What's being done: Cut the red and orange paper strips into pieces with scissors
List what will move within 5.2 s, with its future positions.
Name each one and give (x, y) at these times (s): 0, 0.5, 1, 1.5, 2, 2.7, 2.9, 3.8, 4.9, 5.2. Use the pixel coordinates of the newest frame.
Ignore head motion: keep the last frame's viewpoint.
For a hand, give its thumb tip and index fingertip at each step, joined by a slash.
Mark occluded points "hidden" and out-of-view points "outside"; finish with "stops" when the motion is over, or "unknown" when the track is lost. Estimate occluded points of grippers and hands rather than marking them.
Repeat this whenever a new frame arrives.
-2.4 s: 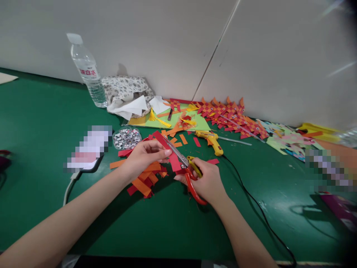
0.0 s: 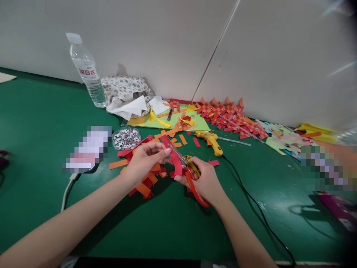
scissors with red and yellow handles: (188, 169) (187, 169) (187, 168) (187, 168) (187, 168) (188, 168) (208, 157) (216, 156) stops
folded red paper strip: (173, 155) (172, 155) (172, 154) (175, 156) (175, 156) (177, 159) (179, 165) (174, 194) (174, 184) (180, 172)
left hand: (173, 151)/(167, 152) (172, 152)/(167, 153) (172, 151)/(167, 152) (174, 154)/(169, 155) (175, 156)/(171, 158) (179, 162)/(174, 162) (179, 160)/(172, 162) (175, 186)/(179, 189) (172, 179)/(174, 181) (176, 169)/(174, 169)
right hand: (175, 176)/(189, 172) (175, 177)/(189, 173) (175, 176)/(191, 174) (174, 177)/(190, 173) (174, 176)/(190, 173) (175, 176)/(189, 173) (210, 153)/(192, 163) (226, 149)/(190, 147) (234, 150)/(194, 145) (229, 149)/(195, 148)

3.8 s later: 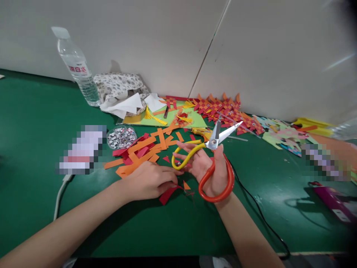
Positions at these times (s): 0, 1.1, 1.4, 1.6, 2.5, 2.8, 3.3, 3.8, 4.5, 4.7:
scissors with red and yellow handles: (211, 152) (213, 153) (212, 152) (213, 153) (192, 159) (193, 158) (221, 150) (192, 158) (219, 150) (221, 149)
folded red paper strip: (169, 192) (168, 182) (173, 170) (169, 156) (167, 158) (168, 158) (142, 133) (158, 158) (157, 166) (157, 166)
long red paper strip: (206, 160) (206, 160) (206, 160) (206, 160) (206, 160) (206, 160) (206, 160) (184, 165) (193, 161) (193, 164)
left hand: (171, 183)/(175, 186) (168, 177)/(170, 179) (171, 166)/(169, 167) (170, 155)/(164, 154) (169, 152)/(164, 153) (169, 152)/(163, 153) (145, 131)/(145, 128) (160, 155)/(162, 154) (148, 176)/(146, 175) (138, 176)/(138, 173)
right hand: (221, 145)/(185, 144) (229, 145)/(189, 142) (224, 145)/(190, 145) (224, 145)/(191, 145) (173, 172)/(183, 163) (173, 172)/(183, 164) (200, 150)/(208, 152) (188, 168)/(192, 161) (202, 150)/(211, 148) (203, 147)/(211, 152)

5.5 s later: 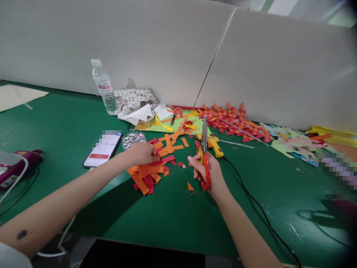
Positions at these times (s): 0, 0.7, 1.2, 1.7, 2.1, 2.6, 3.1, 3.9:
scissors with red and yellow handles: (204, 155) (206, 155) (205, 155) (207, 155) (204, 156) (202, 160) (209, 156) (211, 156)
orange paper strip: (153, 151) (156, 151) (190, 166) (185, 164) (185, 158) (189, 167) (183, 166) (184, 168)
left hand: (160, 158)/(151, 159) (165, 140)/(164, 139) (187, 175)/(187, 173) (184, 176)/(183, 174) (183, 167)/(178, 167) (186, 173)/(180, 173) (185, 174)/(176, 167) (185, 178)/(177, 167)
right hand: (188, 158)/(196, 160) (190, 157)/(197, 160) (187, 165)/(198, 158) (188, 162)/(199, 158) (188, 157)/(195, 160) (182, 164)/(195, 160) (187, 159)/(199, 159) (189, 158)/(201, 158)

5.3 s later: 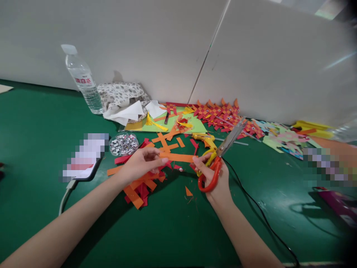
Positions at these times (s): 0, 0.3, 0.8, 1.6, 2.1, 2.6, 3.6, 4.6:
scissors with red and yellow handles: (216, 157) (218, 158) (220, 157) (210, 160) (213, 159) (203, 162) (187, 171) (192, 166)
orange paper strip: (176, 157) (180, 155) (180, 170) (177, 174) (179, 176) (175, 186) (166, 157) (166, 158)
left hand: (168, 158)/(164, 157) (163, 156)/(166, 154) (168, 171)/(168, 176) (181, 179)/(176, 182) (182, 184)/(181, 184) (178, 180)/(176, 177) (162, 151)/(158, 152) (162, 152)/(159, 154)
right hand: (196, 157)/(205, 158) (200, 154)/(204, 156) (194, 162)/(207, 159) (187, 167)/(199, 163) (189, 165)/(200, 161) (181, 173)/(192, 167) (175, 179)/(187, 172) (174, 177)/(185, 171)

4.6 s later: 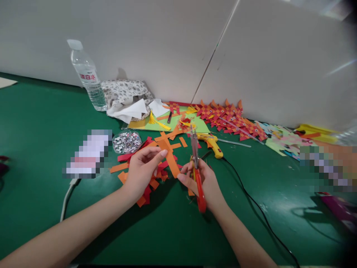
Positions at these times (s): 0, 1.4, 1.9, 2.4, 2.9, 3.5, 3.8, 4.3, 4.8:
scissors with red and yellow handles: (196, 167) (197, 166) (198, 165) (199, 165) (201, 165) (189, 171) (187, 173) stops
orange paper strip: (170, 158) (174, 167) (175, 167) (175, 166) (176, 164) (166, 152) stops
left hand: (167, 151)/(163, 153) (172, 160)/(166, 161) (171, 160)/(169, 161) (173, 159)/(168, 160) (181, 170)/(174, 168) (170, 154)/(163, 158) (170, 156)/(167, 155) (171, 157)/(165, 157) (172, 158)/(168, 160)

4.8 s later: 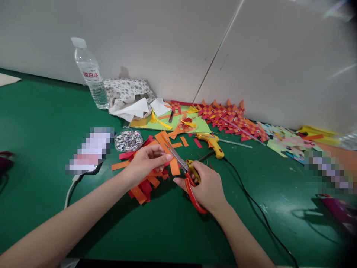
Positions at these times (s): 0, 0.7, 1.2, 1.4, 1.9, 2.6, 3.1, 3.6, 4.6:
scissors with red and yellow handles: (188, 173) (201, 166) (197, 167) (192, 169) (187, 173) stops
orange paper strip: (170, 153) (174, 160) (175, 162) (169, 151) (170, 154) (171, 156) (172, 158) (172, 159) (176, 164)
left hand: (174, 157)/(169, 159) (180, 165)/(171, 167) (180, 165)/(172, 164) (170, 152)/(165, 153) (171, 154)/(167, 156) (173, 155)/(167, 157) (173, 156)/(168, 157) (174, 157)/(168, 159) (179, 161)/(175, 162)
right hand: (176, 177)/(191, 177) (182, 173)/(192, 170) (178, 177)/(190, 171) (178, 178)/(191, 172) (175, 183)/(188, 174) (174, 183)/(191, 179) (175, 183)/(191, 179) stops

